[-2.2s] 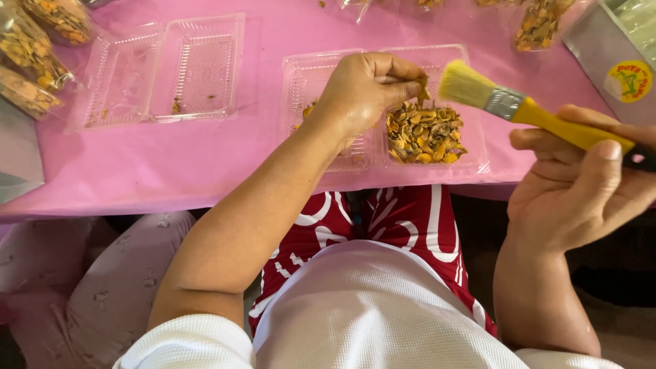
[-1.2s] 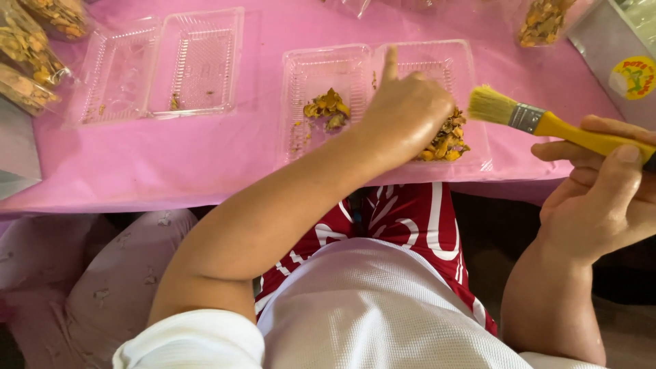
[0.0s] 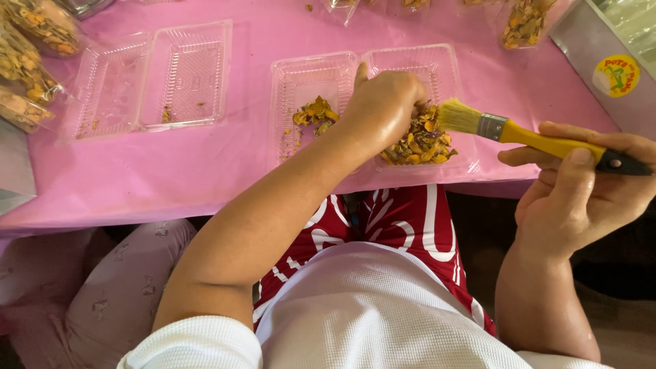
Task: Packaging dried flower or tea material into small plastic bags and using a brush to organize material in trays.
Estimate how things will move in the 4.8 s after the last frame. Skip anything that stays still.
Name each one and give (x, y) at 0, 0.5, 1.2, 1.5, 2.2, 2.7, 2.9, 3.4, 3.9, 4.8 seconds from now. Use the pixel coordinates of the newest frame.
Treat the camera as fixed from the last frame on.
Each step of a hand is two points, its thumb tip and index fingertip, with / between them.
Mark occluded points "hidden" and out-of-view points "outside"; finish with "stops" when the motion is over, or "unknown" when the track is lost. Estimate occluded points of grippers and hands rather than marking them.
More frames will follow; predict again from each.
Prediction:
yellow-handled paintbrush: (516, 133) (496, 120) (518, 126) (518, 131) (516, 127) (486, 123) (537, 101) (526, 120) (536, 123) (548, 126)
dried yellow-brown slice: hidden hidden hidden hidden hidden (417, 74) (420, 74) (331, 72) hidden hidden
left hand: (391, 102)/(412, 128) (412, 95)/(418, 92) (323, 98)/(340, 102) (385, 111)/(391, 133) (410, 104)/(410, 115) (419, 93)/(413, 89) (426, 94)/(419, 87) (333, 82)/(325, 85) (372, 106)/(372, 134) (431, 135)/(431, 145)
right hand: (583, 148)/(604, 140) (563, 150)/(584, 140) (581, 149)/(593, 134) (582, 150)/(599, 139) (590, 146)/(605, 137) (556, 142)/(580, 134) (607, 139)/(612, 121) (597, 136)/(599, 123) (606, 143)/(589, 132) (624, 148)/(602, 138)

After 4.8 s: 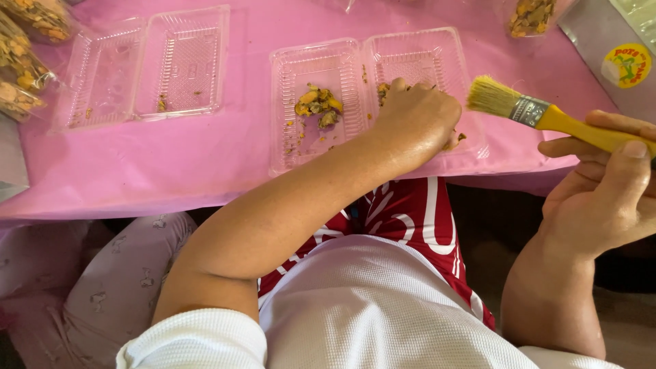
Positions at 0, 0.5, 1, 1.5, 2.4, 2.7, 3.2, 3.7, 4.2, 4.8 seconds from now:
yellow-handled paintbrush: (556, 120) (538, 127) (502, 123) (466, 134) (539, 131) (546, 136) (496, 128) (474, 136) (535, 125) (530, 126)
dried yellow-brown slice: hidden hidden (413, 90) (428, 61) hidden hidden hidden hidden hidden hidden
left hand: (434, 128)/(434, 139) (414, 107)/(419, 126) (404, 86)/(409, 89) (411, 62)/(416, 58) (337, 82)/(345, 102) (398, 78)/(407, 107) (420, 88)/(433, 86) (414, 92)/(420, 85) (310, 78)/(328, 96) (374, 69)/(384, 92)
right hand: (634, 143)/(611, 132) (613, 141)/(631, 132) (557, 144)/(584, 138) (516, 148)/(537, 144) (599, 150)/(621, 146) (608, 161)/(628, 155) (551, 154)/(567, 151) (542, 139)/(558, 133) (609, 145)/(619, 134) (601, 142)/(616, 135)

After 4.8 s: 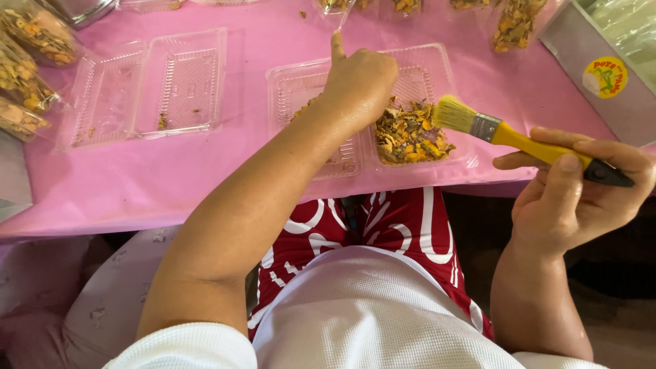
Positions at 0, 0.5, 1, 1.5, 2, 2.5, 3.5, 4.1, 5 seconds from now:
yellow-handled paintbrush: (509, 137) (509, 139) (480, 128) (517, 116) (521, 122) (522, 124) (506, 112) (470, 144) (522, 117)
dried yellow-brown slice: hidden hidden (411, 89) (316, 103) hidden hidden hidden hidden hidden
dried yellow slice with stem: hidden hidden hidden hidden hidden hidden (422, 94) (398, 82) (348, 91)
left hand: (364, 85)/(374, 106) (372, 92)/(391, 114) (411, 87)/(419, 87) (316, 104)/(313, 117) (394, 133)/(382, 152) (387, 122)/(391, 146) (416, 98)/(418, 87) (391, 95)/(394, 82) (341, 102)/(345, 98)
right hand: (574, 152)/(589, 144) (573, 151)/(587, 145) (528, 145)/(542, 140) (568, 134)/(583, 132) (578, 142)/(590, 141) (578, 147)/(593, 143) (580, 143)/(592, 136) (536, 154)/(542, 149) (581, 142)/(594, 137)

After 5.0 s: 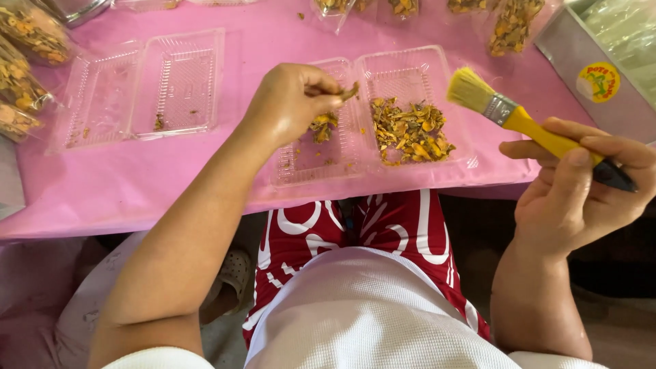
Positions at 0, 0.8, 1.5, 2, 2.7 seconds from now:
yellow-handled paintbrush: (523, 122) (530, 131) (529, 131) (526, 133) (505, 132)
left hand: (342, 104)/(346, 101) (390, 116)/(391, 136) (382, 116)/(397, 131) (386, 108)/(401, 127) (405, 112)/(423, 85)
right hand: (581, 147)/(594, 143) (588, 154)/(603, 151) (588, 154)/(598, 150) (588, 155)/(600, 151) (557, 155)/(567, 149)

